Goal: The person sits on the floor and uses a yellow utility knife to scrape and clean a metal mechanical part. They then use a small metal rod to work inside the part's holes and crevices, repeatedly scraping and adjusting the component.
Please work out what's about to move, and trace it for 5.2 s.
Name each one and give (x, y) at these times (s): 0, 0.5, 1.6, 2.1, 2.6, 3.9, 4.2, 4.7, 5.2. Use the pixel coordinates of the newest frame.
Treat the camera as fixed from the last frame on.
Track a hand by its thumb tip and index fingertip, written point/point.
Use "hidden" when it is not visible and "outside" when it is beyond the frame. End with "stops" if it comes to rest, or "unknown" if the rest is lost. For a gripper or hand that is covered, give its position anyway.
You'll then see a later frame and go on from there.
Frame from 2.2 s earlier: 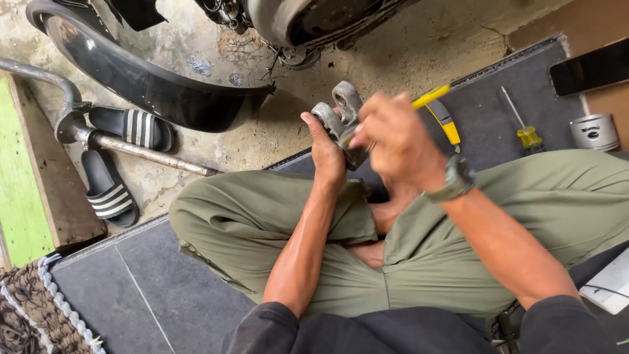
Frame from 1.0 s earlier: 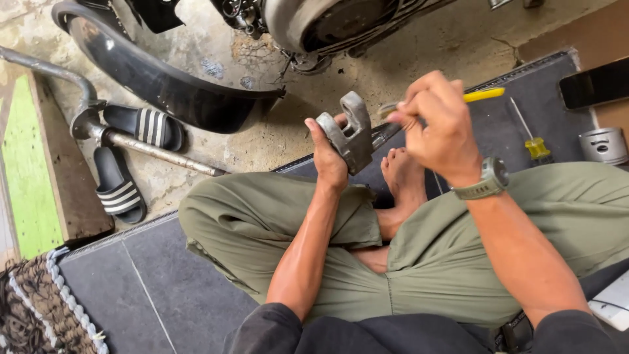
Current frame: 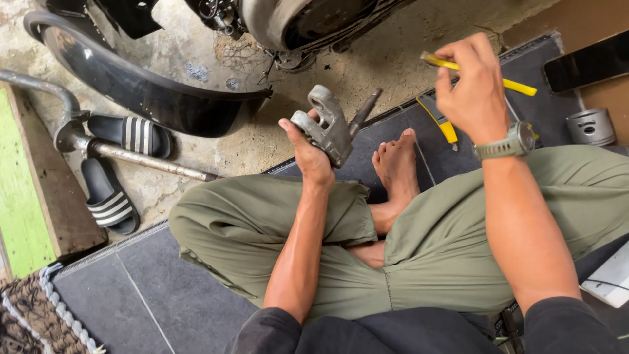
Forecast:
grey forked metal part with shaft: (331, 133) (332, 135) (329, 139) (331, 141) (346, 143) (345, 143) stops
small yellow-handled wire brush: (478, 75) (486, 108) stops
yellow and grey utility knife: (439, 120) (439, 120) (429, 105) (453, 78) (324, 136) (320, 145) (310, 157) (326, 171) (331, 170)
left hand: (284, 125)/(326, 107) (276, 121)/(332, 109) (276, 120)/(340, 108) (278, 119)/(345, 113) (298, 115)/(358, 115) (294, 116)/(346, 111) (293, 114)/(348, 109) (289, 114)/(345, 109) (292, 117)/(344, 111)
right hand: (447, 71)/(441, 56) (468, 102)/(458, 96) (438, 106)/(460, 83) (472, 52)/(496, 47) (388, 106)/(386, 98) (375, 118)/(372, 110) (371, 121)/(369, 115) (343, 147)/(356, 137) (343, 144)/(349, 139)

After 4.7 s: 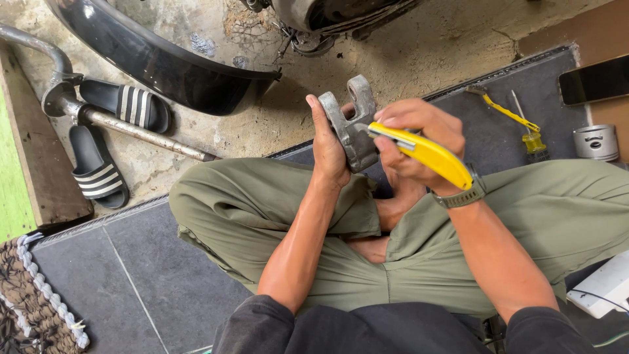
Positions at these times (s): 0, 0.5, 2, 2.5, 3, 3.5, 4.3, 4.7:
grey forked metal part with shaft: (358, 133) (358, 137) (361, 138) (362, 138) (363, 140) (365, 141) (344, 126) (340, 126)
yellow and grey utility knife: (423, 150) (420, 150) (443, 134) (448, 133) (451, 121) (457, 62) (488, 87) (475, 108)
left hand: (310, 98)/(365, 99) (312, 101)/(363, 101) (318, 101)/(364, 103) (318, 100)/(366, 102) (319, 102)/(367, 103) (323, 98)/(375, 109) (298, 101)/(350, 101) (289, 104)/(340, 105)
right hand: (369, 136)/(384, 127) (370, 133)/(376, 128) (381, 120)/(389, 120) (379, 121)/(387, 119) (379, 117)/(386, 115) (399, 109)/(395, 108) (459, 108)/(485, 108) (450, 111)/(488, 110)

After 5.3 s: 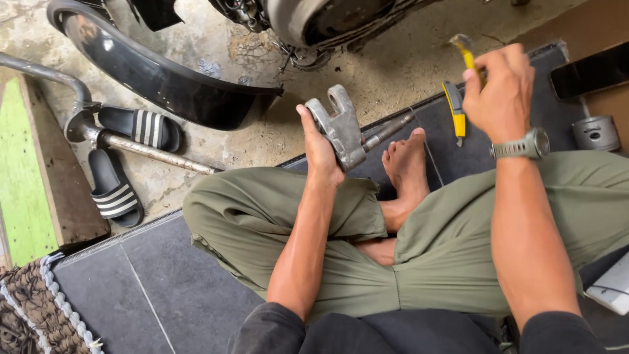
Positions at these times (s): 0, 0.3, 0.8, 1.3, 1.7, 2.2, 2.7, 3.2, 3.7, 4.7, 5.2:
grey forked metal part with shaft: (343, 132) (351, 137) (353, 133) (355, 130) (351, 122) (349, 121) stops
small yellow-handled wire brush: (476, 75) (385, 113) (398, 83) (400, 96) (377, 111) (367, 121) (356, 117) (360, 114) (357, 118) stops
left hand: (297, 108)/(349, 113) (315, 97)/(354, 106) (317, 94)/(359, 103) (320, 96)/(356, 99) (316, 105)/(358, 93) (314, 112)/(352, 105) (311, 114)/(348, 104) (310, 112)/(346, 102) (309, 114)/(347, 106) (308, 115)/(347, 106) (310, 114)/(350, 101)
right hand: (470, 74)/(477, 69) (370, 124)/(382, 123) (367, 107)/(390, 111) (361, 112)/(382, 115) (361, 127)/(358, 121) (359, 132)/(368, 147) (353, 137)/(354, 152) stops

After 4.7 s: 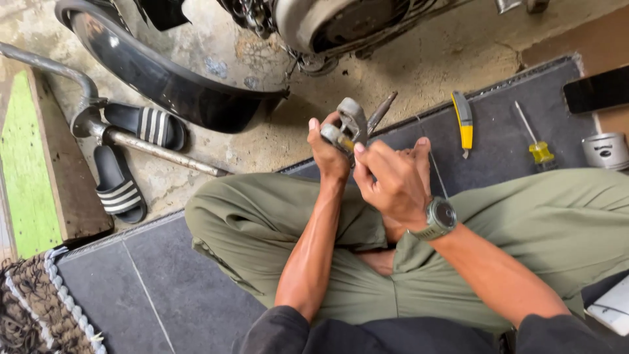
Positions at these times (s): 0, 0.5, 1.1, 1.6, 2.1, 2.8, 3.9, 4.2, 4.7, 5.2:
small yellow-handled wire brush: (360, 153) (359, 153) (360, 153) (381, 138) (409, 135) (382, 138) (394, 139) stops
left hand: (312, 123)/(352, 115) (315, 123)/(355, 111) (311, 123)/(351, 108) (307, 121)/(351, 111) (313, 121)/(355, 111) (313, 121)/(353, 113) (335, 135)/(343, 109) (341, 136)/(348, 109) (332, 132)/(347, 107) (333, 134)/(348, 110)
right hand: (359, 150)/(361, 163) (357, 152)/(359, 162) (359, 148)/(359, 163) (369, 130)/(368, 137) (408, 127)/(411, 119) (380, 133)/(376, 125) (374, 138)/(381, 141) stops

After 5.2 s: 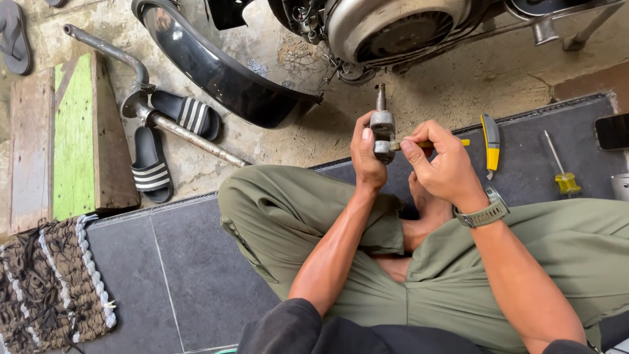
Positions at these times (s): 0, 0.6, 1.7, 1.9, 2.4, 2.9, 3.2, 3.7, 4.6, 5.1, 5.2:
small yellow-handled wire brush: (428, 145) (431, 145) (431, 142) (430, 143) (429, 142) (430, 141) (431, 141) (429, 141) (435, 140) (438, 142) (442, 139)
right hand: (403, 143)/(412, 146) (399, 144)/(411, 153) (400, 142)/(414, 151) (396, 145)/(413, 153) (395, 145)/(412, 152) (396, 144)/(413, 153) (398, 144)/(414, 152) (396, 140)/(409, 150) (396, 141)/(417, 154) (399, 144)/(420, 157) (405, 140)/(425, 152)

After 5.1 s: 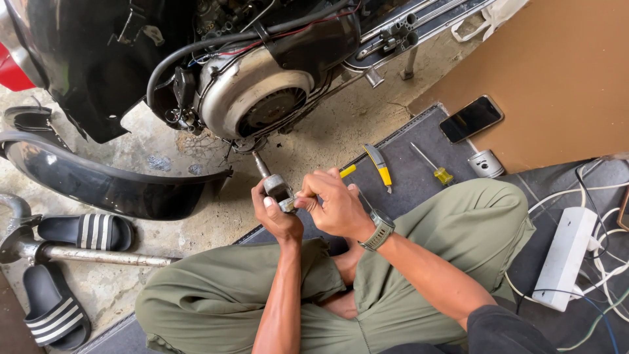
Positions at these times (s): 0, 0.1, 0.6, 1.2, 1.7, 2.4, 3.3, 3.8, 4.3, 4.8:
grey forked metal part with shaft: (277, 190) (277, 190) (278, 189) (281, 192) (279, 194) (288, 199) stops
small yellow-handled wire brush: (321, 187) (324, 184) (325, 184) (325, 192) (328, 197) (347, 206) (347, 204) (350, 205) (353, 204) (346, 197)
left hand: (270, 199)/(276, 180) (269, 199)/(275, 179) (270, 199)/(277, 180) (270, 201)/(276, 184) (269, 204)/(272, 186) (280, 209)/(278, 191) (280, 209)/(277, 191) (281, 209)/(279, 192) (282, 210)/(281, 192) (277, 209)/(277, 190)
right hand: (291, 199)/(313, 204) (295, 195)/(316, 198) (294, 197)/(315, 199) (297, 197)/(316, 200) (298, 200)/(316, 206) (315, 205)/(330, 213) (311, 210)/(326, 213) (309, 211)/(325, 214) stops

